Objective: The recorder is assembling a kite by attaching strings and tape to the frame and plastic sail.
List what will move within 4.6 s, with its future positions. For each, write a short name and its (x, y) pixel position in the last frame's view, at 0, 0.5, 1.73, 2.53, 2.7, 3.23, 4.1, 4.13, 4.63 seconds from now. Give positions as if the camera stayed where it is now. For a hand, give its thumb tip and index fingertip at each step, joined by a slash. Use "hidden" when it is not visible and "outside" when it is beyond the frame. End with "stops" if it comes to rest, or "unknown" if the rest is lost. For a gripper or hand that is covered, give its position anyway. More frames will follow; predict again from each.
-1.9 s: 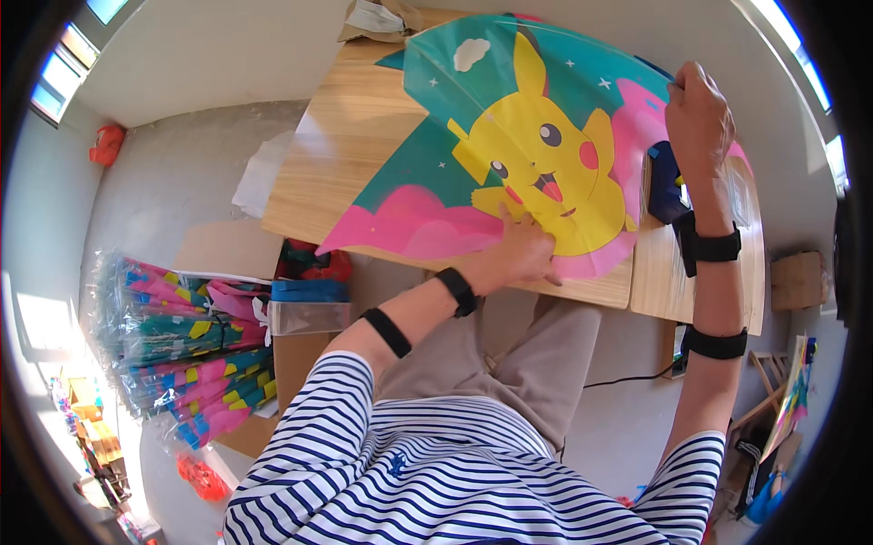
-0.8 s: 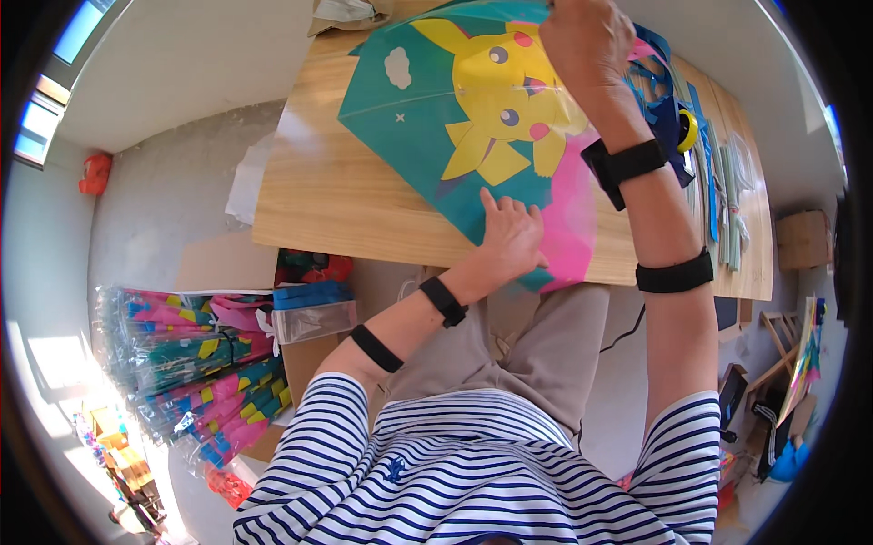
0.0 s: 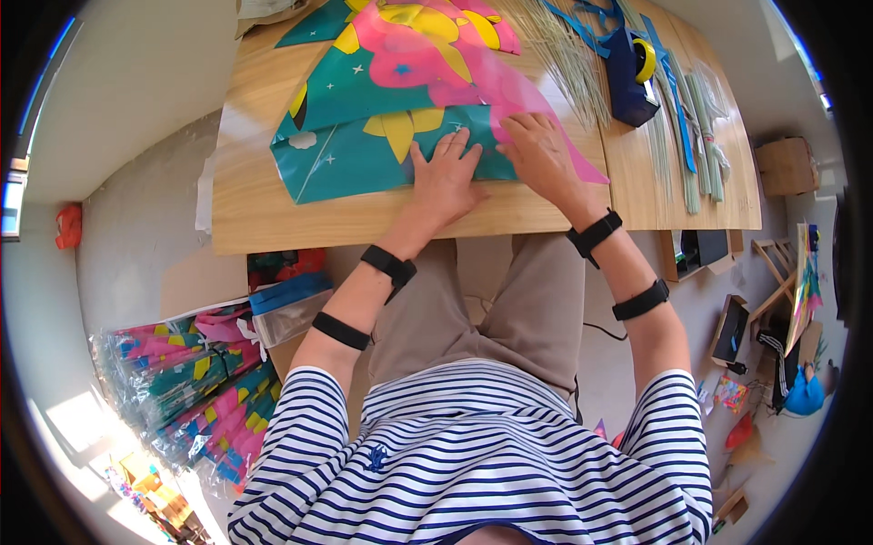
thin pale kite rod: hidden hidden hidden (455, 146) (444, 197) (463, 182) (471, 181) stops
left hand: (482, 193)/(476, 146) (347, 195)/(330, 164) (365, 247)/(355, 217) (399, 206)/(404, 179) (416, 192)/(432, 173) (439, 187)/(439, 186) (458, 179)/(460, 178) (458, 180)/(460, 179) (458, 185)/(462, 185)
right hand: (502, 151)/(503, 131) (467, 223)/(480, 175) (573, 117)/(575, 115) (567, 217)/(570, 215) (557, 252)/(558, 251) (567, 232)/(573, 224) (484, 250)/(498, 203) (484, 250)/(499, 203) (519, 234)/(542, 189)

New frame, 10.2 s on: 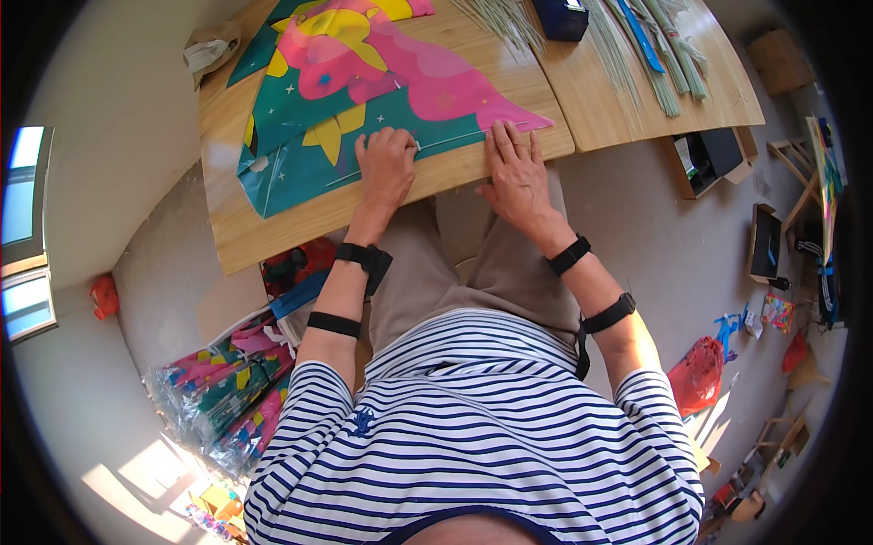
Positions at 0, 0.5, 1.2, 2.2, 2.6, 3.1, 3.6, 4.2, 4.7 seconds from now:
left hand: (414, 147)/(409, 146) (412, 143)/(409, 141) (412, 147)/(412, 144) (411, 149)/(410, 147) (411, 149)/(410, 147) (412, 151)/(411, 147) (414, 151)/(413, 148) (412, 151)/(411, 148) (395, 185)/(393, 185)

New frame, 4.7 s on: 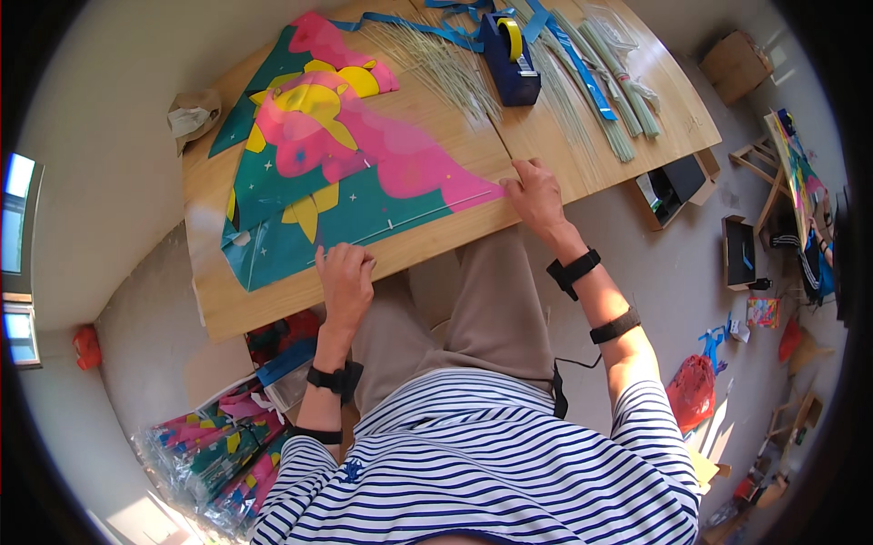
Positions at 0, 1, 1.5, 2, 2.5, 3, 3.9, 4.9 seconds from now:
thin pale kite rod: hidden hidden (363, 134) (326, 214) (338, 254) (346, 264) (317, 288) (548, 194)
strip of clear tape: hidden hidden hidden hidden hidden hidden (525, 71) (583, 192)
left hand: (369, 260)/(367, 260) (347, 283)/(346, 282) (358, 206)/(354, 186) (364, 237)/(364, 229) (353, 263)/(351, 256) (342, 255)/(342, 255) (313, 289)/(311, 289) (540, 176)/(538, 178)
right hand: (504, 181)/(513, 169) (462, 96)/(465, 96) (476, 209)/(477, 216) (491, 291)/(496, 290) (509, 325)/(515, 324) (502, 343)/(501, 343) (523, 69)/(525, 71) (615, 292)/(607, 293)

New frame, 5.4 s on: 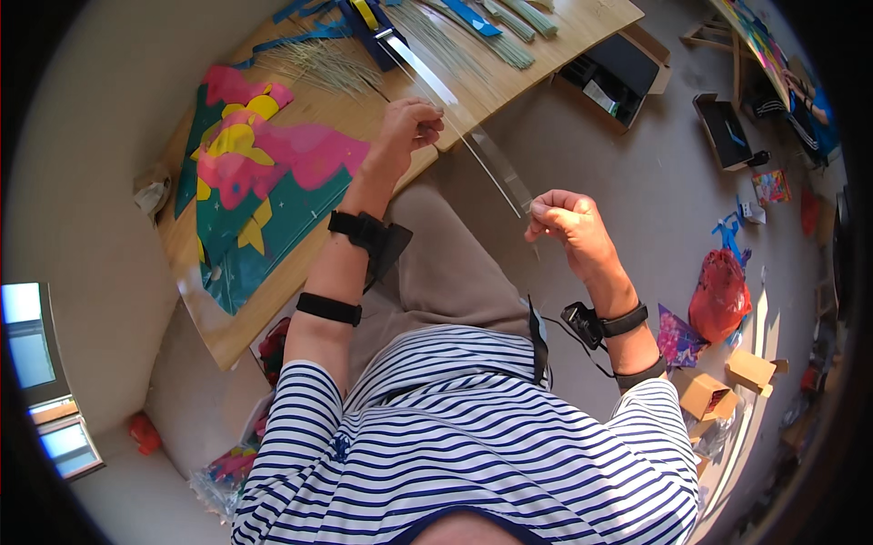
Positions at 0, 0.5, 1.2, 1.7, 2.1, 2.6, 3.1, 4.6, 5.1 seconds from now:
thin pale kite rod: (450, 125) (438, 120) (321, 67) hidden hidden hidden hidden hidden hidden
strip of clear tape: (465, 119) (462, 113) (462, 125) (462, 122) (463, 124) (473, 137) (426, 167) (292, 287) (293, 278)
left hand: (437, 110)/(435, 114) (432, 114)/(429, 119) (325, 61)/(324, 64) (402, 48)/(406, 52) (397, 51)/(395, 54) (410, 63)/(408, 65) (320, 89)/(317, 85) (209, 342)/(205, 343) (216, 337)/(210, 337)
right hand: (537, 205)/(531, 212) (540, 210)/(537, 219) (544, 230)/(540, 237) (539, 232)/(537, 239) (537, 230)/(536, 238) (545, 240)/(543, 246) (539, 245)/(539, 248) (447, 185)/(445, 179) (421, 161)/(419, 157)

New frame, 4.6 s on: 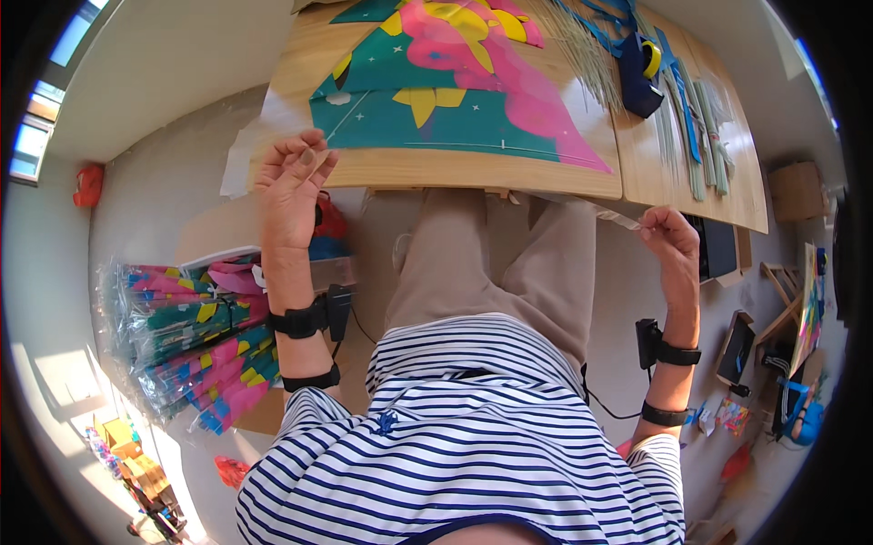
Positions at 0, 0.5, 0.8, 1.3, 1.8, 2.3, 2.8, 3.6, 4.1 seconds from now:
strip of clear tape: (491, 188) (484, 180) (503, 175) (506, 152) stops
left hand: (310, 151)/(303, 147) (313, 152)/(306, 147) (353, 138)/(347, 132) (385, 131)/(379, 125) (387, 129)/(382, 125) (389, 128)/(384, 123) (380, 122)/(374, 120) (387, 134)/(383, 131) (389, 142)/(380, 135)
right hand: (647, 234)/(649, 229) (641, 201)/(641, 197) (639, 187)/(638, 187) (631, 175)/(630, 174) (630, 176)/(628, 175) (631, 177)/(630, 177) (616, 166)/(615, 167) (619, 174)/(617, 173) (618, 176)/(616, 175)

